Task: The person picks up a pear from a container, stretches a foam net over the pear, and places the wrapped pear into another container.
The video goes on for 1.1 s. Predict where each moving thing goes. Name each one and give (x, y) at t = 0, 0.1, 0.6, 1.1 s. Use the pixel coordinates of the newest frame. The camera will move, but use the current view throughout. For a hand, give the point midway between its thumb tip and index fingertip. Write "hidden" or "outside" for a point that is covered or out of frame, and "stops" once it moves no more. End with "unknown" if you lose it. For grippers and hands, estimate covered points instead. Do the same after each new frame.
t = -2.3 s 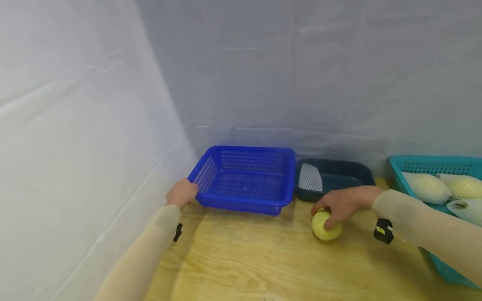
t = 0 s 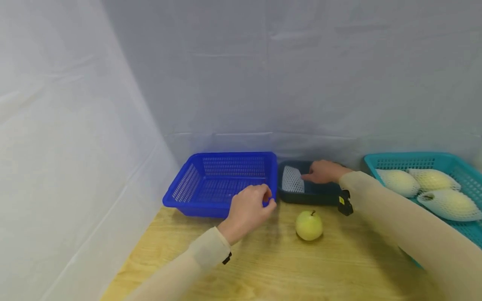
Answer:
left hand: (265, 200) (266, 203) (270, 209) (268, 210)
right hand: (301, 179) (299, 178) (289, 177) (294, 182)

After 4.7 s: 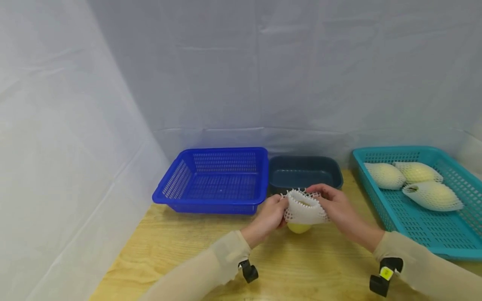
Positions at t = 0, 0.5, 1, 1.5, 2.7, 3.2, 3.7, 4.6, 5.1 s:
yellow pear: (300, 225) (300, 225) (300, 225) (300, 225) (300, 225) (300, 225) (304, 219) (304, 218) (303, 214)
left hand: (281, 201) (279, 203) (277, 205) (277, 203) (276, 208) (279, 207) (292, 215) (291, 216) (295, 212)
right hand: (302, 192) (299, 196) (301, 201) (303, 202) (306, 206) (308, 205) (298, 216) (299, 210) (298, 209)

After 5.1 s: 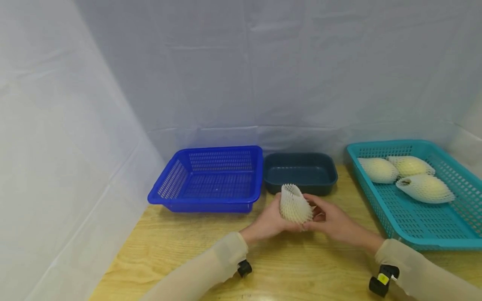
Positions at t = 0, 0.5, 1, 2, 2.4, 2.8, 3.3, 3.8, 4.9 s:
left hand: (290, 209) (284, 204) (284, 203) (285, 198) (285, 199) (286, 202) (290, 201) (285, 201) (293, 200)

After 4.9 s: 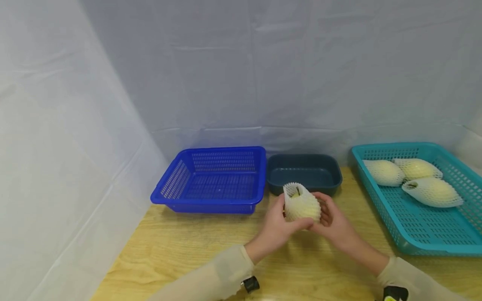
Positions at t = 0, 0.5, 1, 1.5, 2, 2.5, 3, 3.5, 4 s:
yellow pear: (304, 210) (303, 214) (302, 213) (300, 210) (303, 214) (313, 215) (342, 201) (374, 175) (387, 168)
white foam net: (301, 206) (301, 210) (302, 209) (300, 205) (303, 210) (313, 210) (340, 196) (371, 170) (384, 164)
left hand: (296, 202) (293, 205) (292, 204) (292, 201) (293, 206) (300, 208) (315, 213) (350, 224) (382, 228)
right hand: (301, 205) (303, 200) (298, 205) (300, 205) (298, 206) (302, 207) (328, 193) (356, 170) (370, 166)

